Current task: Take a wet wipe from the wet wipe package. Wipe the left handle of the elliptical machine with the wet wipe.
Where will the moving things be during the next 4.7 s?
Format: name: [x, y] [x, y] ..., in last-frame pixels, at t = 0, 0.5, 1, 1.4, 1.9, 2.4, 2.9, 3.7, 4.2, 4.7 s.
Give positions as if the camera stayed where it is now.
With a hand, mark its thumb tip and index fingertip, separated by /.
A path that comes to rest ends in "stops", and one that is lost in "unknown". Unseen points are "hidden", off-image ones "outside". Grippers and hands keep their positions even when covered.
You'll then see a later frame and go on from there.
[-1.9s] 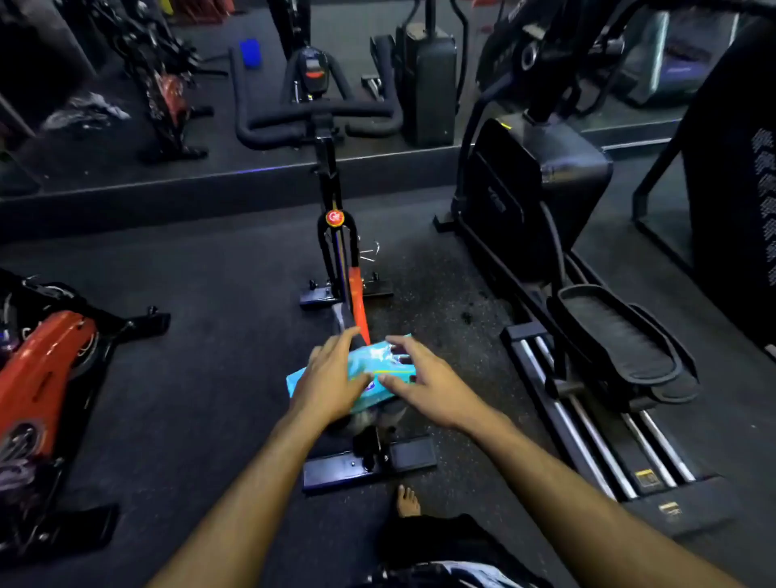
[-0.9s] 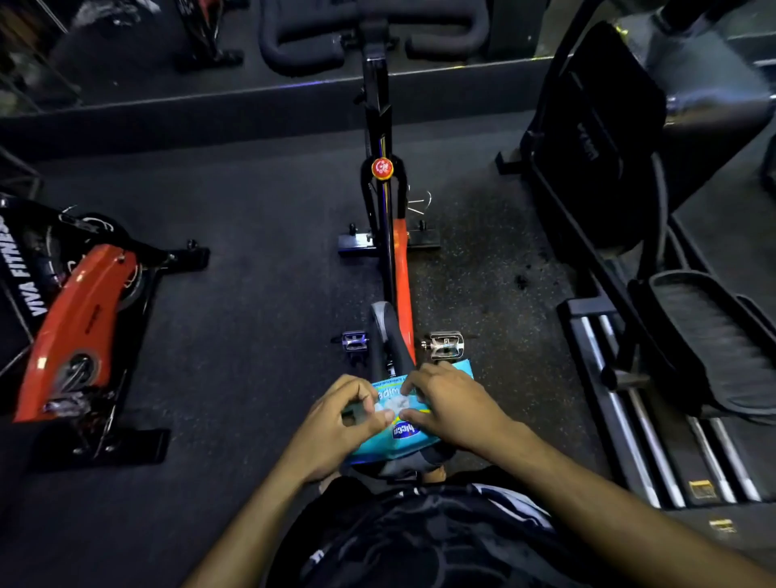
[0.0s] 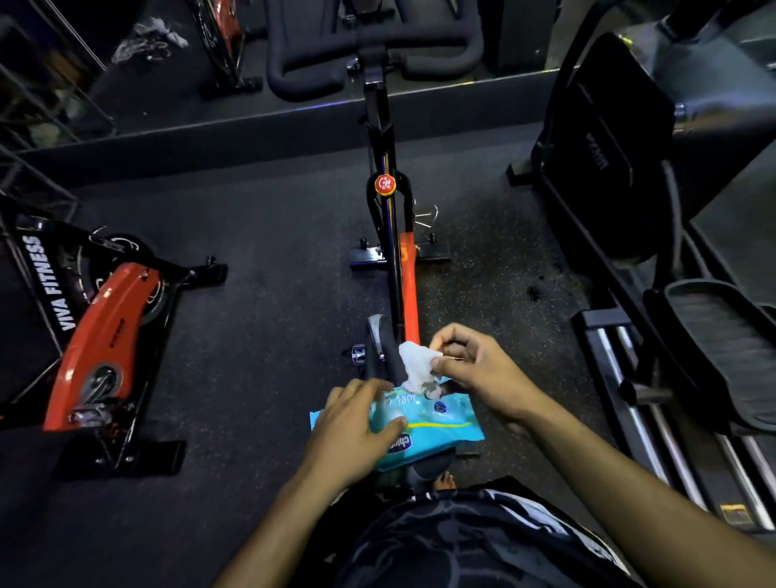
white wet wipe: [418, 367] [436, 381] [493, 481] outside outside outside outside outside outside outside
left hand: [409, 414]/[397, 385] [418, 367]/[422, 386] [490, 471]/[497, 439] outside/[657, 570] outside outside outside outside outside outside
right hand: [430, 366]/[430, 354] [443, 378]/[443, 376] [471, 489]/[496, 473] outside/[630, 583] outside outside outside outside outside outside

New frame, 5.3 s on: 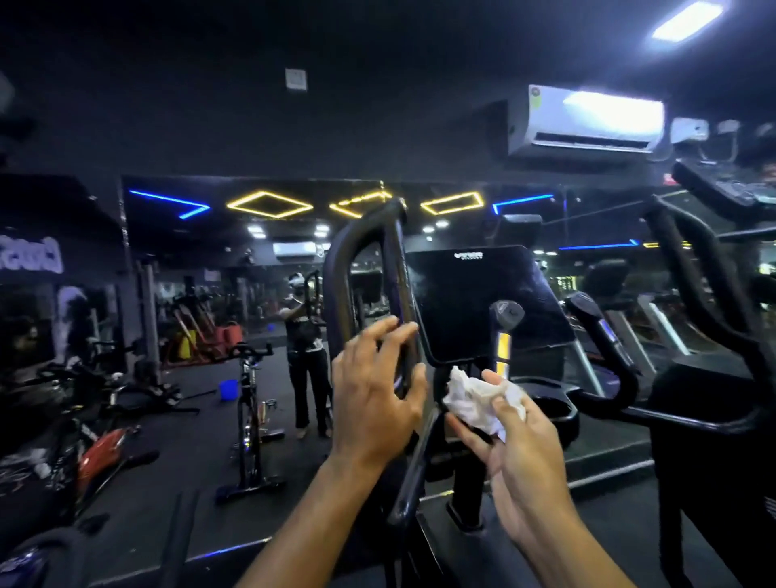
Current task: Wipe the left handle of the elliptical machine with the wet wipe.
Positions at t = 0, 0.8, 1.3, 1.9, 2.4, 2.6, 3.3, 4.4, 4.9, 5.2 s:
white wet wipe: [480, 401] [397, 199] [399, 199] [436, 207] [408, 213] [416, 219] [380, 203] [364, 214] [374, 206] [353, 222]
left hand: [421, 367]/[410, 322] [355, 267]/[328, 227] [353, 268]/[327, 229] [355, 266]/[326, 225] [354, 268]/[322, 228] [357, 271]/[320, 228] [356, 273]/[334, 257] stops
right hand: [497, 396]/[479, 376] [396, 205]/[383, 197] [397, 196]/[377, 204] [437, 200]/[422, 215] [413, 219]/[400, 205] [427, 220]/[415, 206] [392, 217]/[379, 205] [379, 226]/[363, 219] [378, 204]/[373, 199] [367, 230]/[354, 220]

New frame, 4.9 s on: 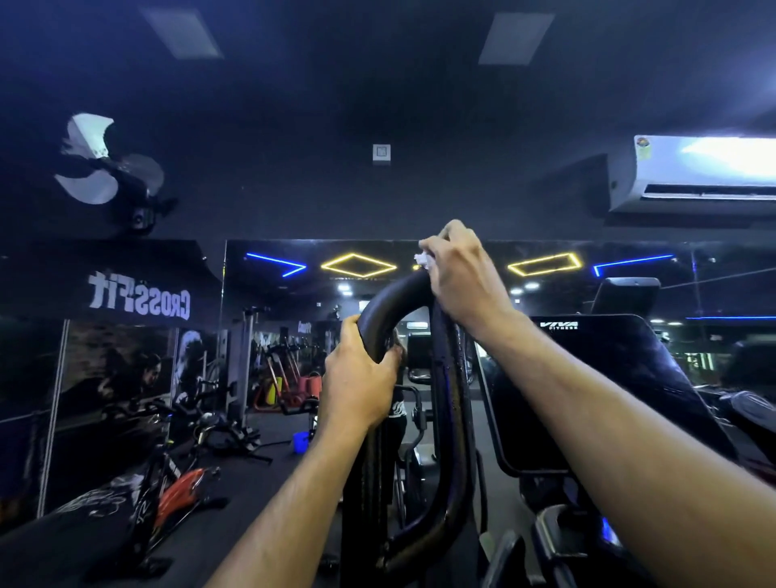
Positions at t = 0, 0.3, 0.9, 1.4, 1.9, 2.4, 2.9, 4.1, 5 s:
white wet wipe: [423, 259] [392, 278] [374, 287] [371, 304] [370, 304] [379, 309] [377, 331] [383, 281] [369, 289]
left hand: [394, 344]/[370, 317] [394, 344]/[369, 318] [395, 347]/[374, 329] [396, 347]/[373, 322] [362, 322]/[375, 319] [340, 360]/[380, 392] [333, 369]/[379, 399] [329, 367]/[374, 392] [313, 367]/[351, 365]
right hand: [427, 257]/[422, 251] [409, 288]/[394, 275] [388, 307]/[374, 305] [390, 311]/[372, 298] [393, 314]/[381, 305] [396, 322]/[387, 312] [392, 340]/[384, 332] [406, 278]/[395, 279] [382, 281]/[373, 286]

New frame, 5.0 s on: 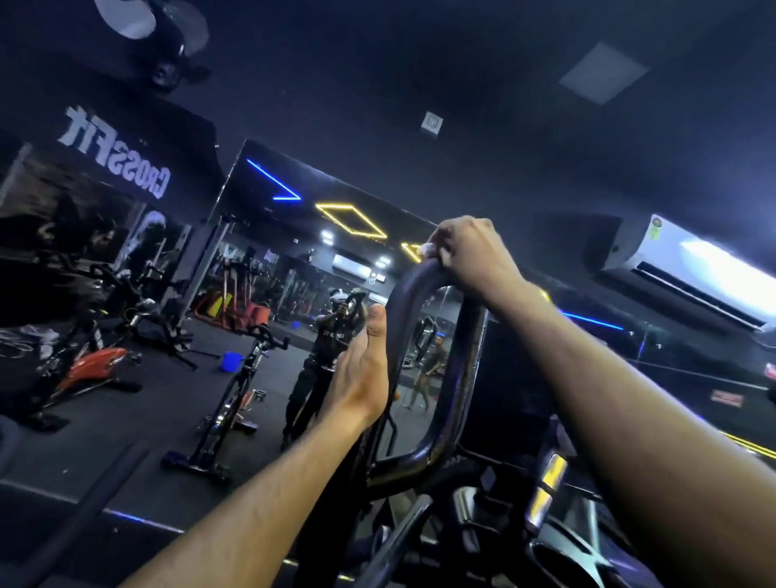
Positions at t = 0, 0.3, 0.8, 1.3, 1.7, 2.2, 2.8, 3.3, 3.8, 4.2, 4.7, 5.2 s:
white wet wipe: [426, 250] [398, 272] [421, 251] [400, 271] [392, 294] [417, 268] [417, 276] [421, 275] [453, 276] [414, 322] [406, 334] [409, 327]
left hand: [375, 296]/[383, 309] [363, 294]/[400, 337] [359, 300]/[382, 322] [356, 309]/[380, 323] [356, 310]/[378, 325] [361, 316]/[376, 330] [365, 322]/[376, 328] [367, 324]/[376, 329] [367, 325]/[378, 326] [363, 326]/[377, 328] [331, 377]/[372, 410] [342, 384]/[357, 391]
right hand: [441, 248]/[429, 249] [415, 265]/[408, 268] [430, 255]/[428, 255] [423, 280]/[411, 268] [410, 308]/[404, 293] [437, 284]/[426, 270] [433, 298]/[423, 278] [440, 290]/[429, 272] [461, 293]/[453, 276] [424, 341]/[414, 326] [418, 351]/[406, 332] [423, 347]/[412, 330]

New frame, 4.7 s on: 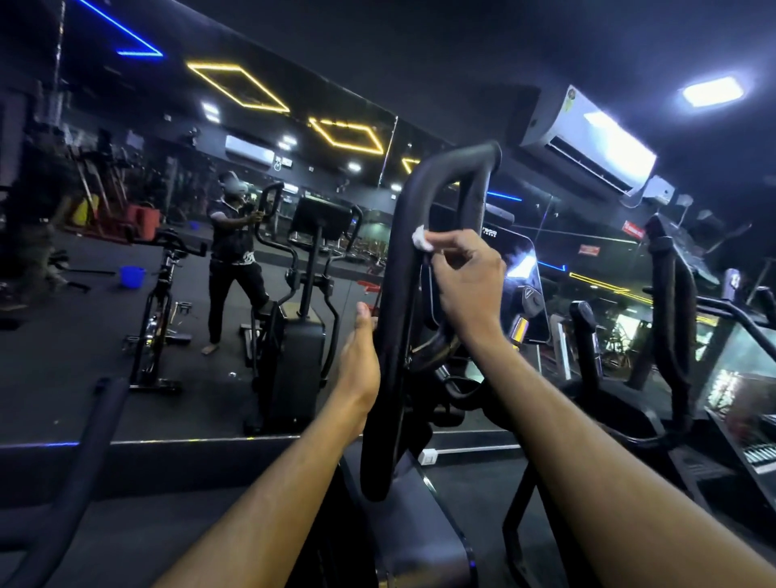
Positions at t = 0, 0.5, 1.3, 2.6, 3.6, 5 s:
white wet wipe: [422, 239] [425, 232] [418, 277] hidden [386, 221] [406, 335]
left hand: [365, 290]/[388, 310] [372, 294]/[372, 297] [373, 297]/[371, 297] [371, 308]/[373, 299] [380, 219]/[406, 242] [370, 234]/[407, 260]
right hand: [435, 254]/[423, 237] [439, 250]/[428, 234] [435, 275]/[424, 259] [415, 195]/[413, 198] [414, 234]/[399, 222] [426, 338]/[413, 325]

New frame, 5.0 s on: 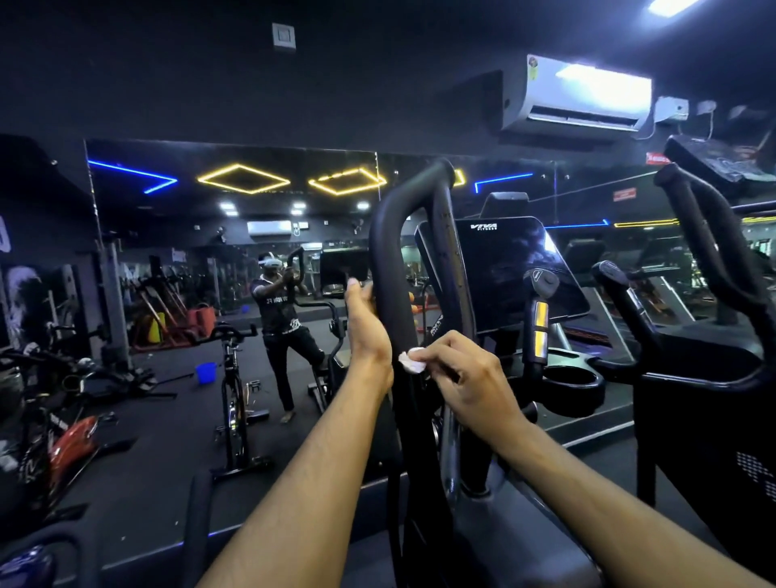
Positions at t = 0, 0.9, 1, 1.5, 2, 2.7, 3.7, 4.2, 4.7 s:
white wet wipe: [411, 361] [374, 326] [375, 329] [378, 342] [381, 355] [401, 428] [455, 259] [443, 188] [460, 196]
left hand: [352, 281]/[397, 290] [373, 391]/[441, 416] [373, 392]/[442, 414] [363, 399]/[438, 417] [364, 402]/[439, 425] [349, 420]/[420, 413] [441, 277]/[442, 257] [420, 196]/[424, 180] [403, 206]/[420, 179]
right hand: [431, 358]/[414, 350] [406, 325]/[390, 320] [394, 301]/[381, 296] [402, 391]/[392, 377] [409, 355]/[399, 350] [422, 426]/[412, 421] [479, 257]/[462, 245] [463, 201]/[450, 189] [474, 205]/[461, 194]

